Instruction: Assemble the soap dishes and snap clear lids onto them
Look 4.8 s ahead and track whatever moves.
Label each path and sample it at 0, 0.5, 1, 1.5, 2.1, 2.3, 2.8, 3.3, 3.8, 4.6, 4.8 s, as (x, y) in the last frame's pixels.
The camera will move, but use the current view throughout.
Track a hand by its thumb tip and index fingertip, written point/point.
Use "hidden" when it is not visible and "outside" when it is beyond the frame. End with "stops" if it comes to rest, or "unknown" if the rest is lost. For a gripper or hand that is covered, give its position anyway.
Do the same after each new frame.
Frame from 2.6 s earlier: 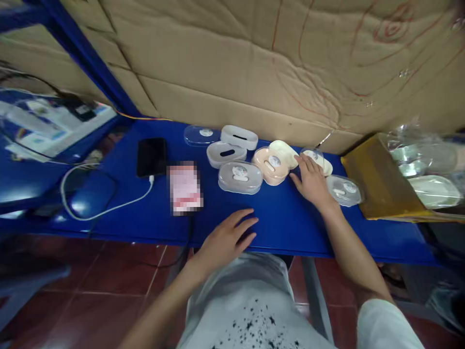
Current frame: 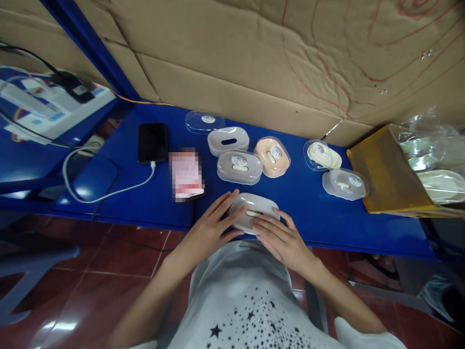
grey slotted soap tray: (254, 212) (252, 211) (258, 208) (265, 205) (267, 207) (266, 207) (268, 210) (269, 213) (269, 212) (296, 151) (296, 151)
clear lid with sticker: (319, 155) (319, 155) (319, 155) (320, 157) (270, 203) (267, 203) (270, 207) (270, 211) (270, 209) (296, 147) (296, 147)
grey slotted soap tray: (228, 141) (228, 141) (228, 141) (228, 141) (228, 141) (228, 141) (228, 141) (228, 141) (228, 141) (224, 132) (224, 130)
left hand: (240, 229)/(249, 207) (240, 230)/(249, 216) (247, 228)/(256, 216) (247, 217)/(254, 198) (252, 220)/(258, 193) (252, 221)/(257, 196) (259, 227)/(263, 192) (259, 228)/(265, 197) (259, 227)/(265, 196) unknown
right hand: (262, 236)/(247, 227) (259, 234)/(244, 225) (309, 177)/(305, 167) (317, 164)/(324, 155) (281, 227)/(275, 215) (277, 228)/(268, 216) (280, 230)/(278, 216) (276, 238)/(276, 224) (276, 235)/(276, 221) (316, 157)/(319, 147) (319, 152)/(320, 149)

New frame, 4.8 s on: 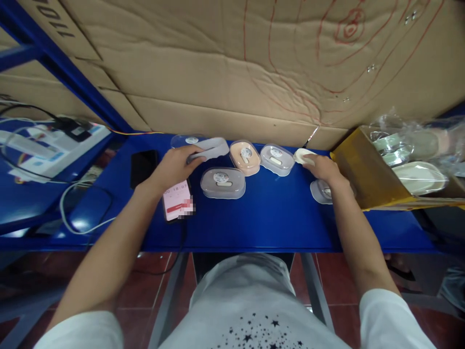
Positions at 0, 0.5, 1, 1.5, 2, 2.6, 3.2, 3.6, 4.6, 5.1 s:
cream soap dish base: (306, 158) (267, 219) hidden hidden hidden hidden hidden hidden hidden hidden
grey slotted soap tray: (209, 149) (240, 209) (267, 218) (268, 214) (267, 210) (266, 215) (265, 215) (286, 204) (271, 180) (266, 181)
clear lid with sticker: (189, 142) (189, 142) (189, 142) (189, 142) (196, 145) (269, 211) (266, 212) (287, 201) (278, 167) (296, 177)
grey slotted soap tray: (223, 184) (223, 184) (223, 184) (223, 184) (223, 184) (223, 184) (223, 184) (223, 184) (223, 184) (216, 158)
clear lid with sticker: (222, 179) (222, 179) (222, 179) (222, 179) (222, 179) (222, 179) (222, 179) (222, 179) (206, 146) (196, 142)
left hand: (206, 158)/(207, 155) (231, 232)/(238, 223) (263, 237)/(267, 230) (223, 204)/(238, 193) (200, 154)/(188, 135) (263, 231)/(261, 202) (254, 233)/(262, 208) (232, 210)/(236, 190) (206, 157)/(206, 145) (220, 169)/(221, 163)
right hand: (303, 158)/(305, 154) (272, 237)/(264, 220) (284, 235)/(280, 215) (281, 230)/(278, 212) (282, 230)/(278, 214) (282, 234)/(287, 208) (282, 234)/(275, 216) (297, 223)/(295, 205) (283, 176)/(285, 170) (266, 191)/(264, 182)

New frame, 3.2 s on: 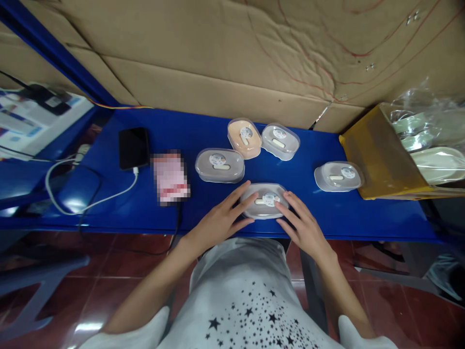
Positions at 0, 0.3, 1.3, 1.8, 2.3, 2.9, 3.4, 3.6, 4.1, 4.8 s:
grey slotted soap tray: (280, 142) (280, 142) (280, 142) (280, 142) (280, 142) (280, 142) (280, 142) (280, 142) (287, 140) (293, 140)
clear lid with sticker: (280, 139) (280, 139) (280, 139) (280, 139) (280, 139) (280, 139) (293, 128) (307, 129) (309, 132) (309, 132)
grey slotted soap tray: (264, 202) (287, 190) (272, 165) (267, 166) (258, 168) (315, 142) (334, 141) stops
clear lid with sticker: (266, 199) (290, 187) (283, 153) (292, 177) stops
grey slotted soap tray: (219, 167) (219, 167) (219, 167) (212, 139) (207, 135) (203, 129) stops
clear lid with sticker: (219, 162) (219, 162) (200, 123) (185, 116) stops
peach slotted soap tray: (244, 139) (244, 139) (244, 139) (244, 139) (244, 139) (244, 139) (244, 139) (244, 139) (257, 132) (254, 134)
clear lid with sticker: (246, 134) (246, 134) (246, 134) (246, 134) (246, 134) (246, 134) (255, 124) (251, 123) (257, 121) (257, 121)
left hand: (252, 219)/(261, 194) (230, 195)/(234, 174) (202, 136)/(201, 123) (217, 151)/(218, 145) (207, 142)/(212, 137) (227, 144)/(233, 132) (260, 141)/(256, 127) (251, 127)/(254, 119) (263, 151)/(261, 142) (240, 146)/(253, 133)
right hand: (281, 220)/(276, 203) (298, 211)/(297, 191) (286, 161)/(289, 154) (267, 176)/(265, 166) (262, 180)/(256, 171) (319, 147)/(320, 139) (293, 135)/(294, 124) (302, 134)/(298, 124) (282, 145)/(280, 142) (331, 199)/(330, 173)

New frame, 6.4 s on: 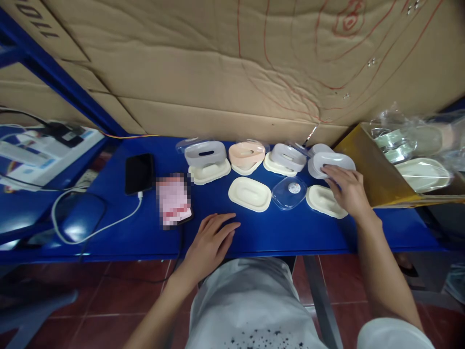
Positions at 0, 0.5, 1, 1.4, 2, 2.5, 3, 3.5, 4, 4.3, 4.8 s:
cream soap dish base: (250, 194) (250, 194) (251, 197) (243, 218) (238, 215) (247, 192) (241, 200) (249, 193) (250, 186) stops
grey slotted soap tray: (205, 153) (205, 153) (205, 153) (205, 153) (205, 153) (205, 153) (205, 153) (213, 161) (225, 182) (232, 189) (220, 219)
clear lid with sticker: (188, 144) (188, 144) (188, 144) (188, 144) (188, 144) (188, 144) (188, 144) (188, 144) (188, 144) (188, 144) (196, 150)
cream soap dish base: (210, 173) (210, 173) (210, 173) (210, 173) (215, 172) (222, 180) (227, 182) (228, 184) hidden hidden hidden
grey slotted soap tray: (331, 166) (325, 177) stops
cream soap dish base: (325, 201) (324, 209) (330, 206) stops
left hand: (230, 232)/(241, 226) (233, 231)/(241, 224) (238, 221)/(247, 211) (235, 234)/(241, 218) (213, 187)/(212, 184) (210, 194)/(213, 193) (212, 183)/(218, 180) (206, 173)/(210, 167) (219, 200)/(223, 185) (226, 212)/(229, 200) (199, 168)/(197, 152)
right hand: (327, 180)/(321, 170) (329, 203)/(323, 190) (325, 216)/(316, 203) (285, 202)/(275, 190) (247, 226)/(240, 213) (260, 195)/(253, 185) (249, 219)/(240, 206) (252, 206)/(249, 197) (254, 201)/(246, 181) (251, 204)/(241, 187) (241, 238)/(231, 227)

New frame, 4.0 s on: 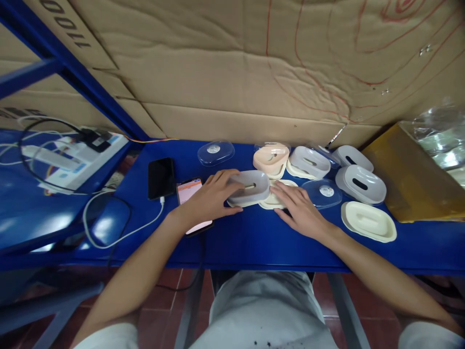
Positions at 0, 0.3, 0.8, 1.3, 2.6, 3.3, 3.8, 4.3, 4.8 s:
cream soap dish base: (278, 195) (282, 193) (282, 193) (282, 193) (282, 193) (282, 193) (285, 194) (268, 203) (261, 205)
grey slotted soap tray: (248, 188) (256, 197) (244, 229) (250, 220) (251, 217) (253, 209) (241, 191) (222, 168) (222, 168)
clear lid with sticker: (216, 152) (216, 152) (217, 154) (237, 174) (251, 212) (252, 206) (240, 188) (221, 163) (221, 163)
left hand: (240, 206)/(244, 190) (248, 219)/(250, 207) (219, 172)/(217, 155) (233, 183)/(227, 170) (241, 234)/(260, 199) (253, 224)/(257, 193) (242, 204)/(241, 178) (236, 185)/(236, 159) (251, 221)/(256, 212)
right hand: (277, 208)/(269, 187) (274, 211)/(264, 193) (264, 248)/(254, 236) (265, 235)/(258, 210) (269, 227)/(256, 212) (269, 222)/(262, 194) (273, 215)/(270, 191) (276, 222)/(261, 212) (315, 195)/(308, 182)

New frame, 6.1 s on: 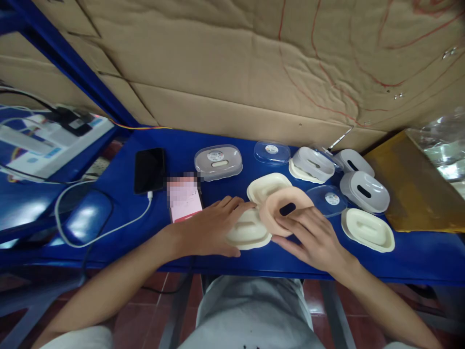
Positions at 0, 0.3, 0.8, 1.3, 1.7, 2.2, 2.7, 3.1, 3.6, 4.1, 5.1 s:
peach slotted soap tray: (286, 210) (280, 221) (266, 214) (247, 207) (244, 208) (247, 216) (252, 205) (255, 209) (251, 208) (251, 207) (241, 181)
clear lid with sticker: (272, 152) (272, 152) (272, 152) (272, 152) (272, 152) (271, 154) (270, 190) (255, 207) (252, 205) (251, 204) (240, 177)
cream soap dish base: (268, 188) (268, 188) (268, 188) (268, 188) (270, 181) (268, 181) (268, 181) (268, 181) (268, 181) (268, 181) (273, 225)
left hand: (240, 250)/(259, 209) (252, 251)/(263, 192) (251, 247)/(263, 195) (238, 225)/(251, 191) (239, 225)/(248, 186) (238, 239)/(253, 189) (249, 225)/(249, 171) (253, 232)/(259, 178) (249, 225)/(258, 189) (247, 222)/(256, 190) (255, 222)/(265, 211)
right hand: (277, 240)/(272, 220) (264, 246)/(263, 231) (263, 241)/(240, 229) (286, 189)/(277, 172) (283, 194)/(273, 190) (270, 166)/(262, 146) (273, 203)/(271, 175) (258, 226)/(249, 202) (265, 220)/(256, 191) (274, 210)/(263, 184) (317, 191)/(312, 173)

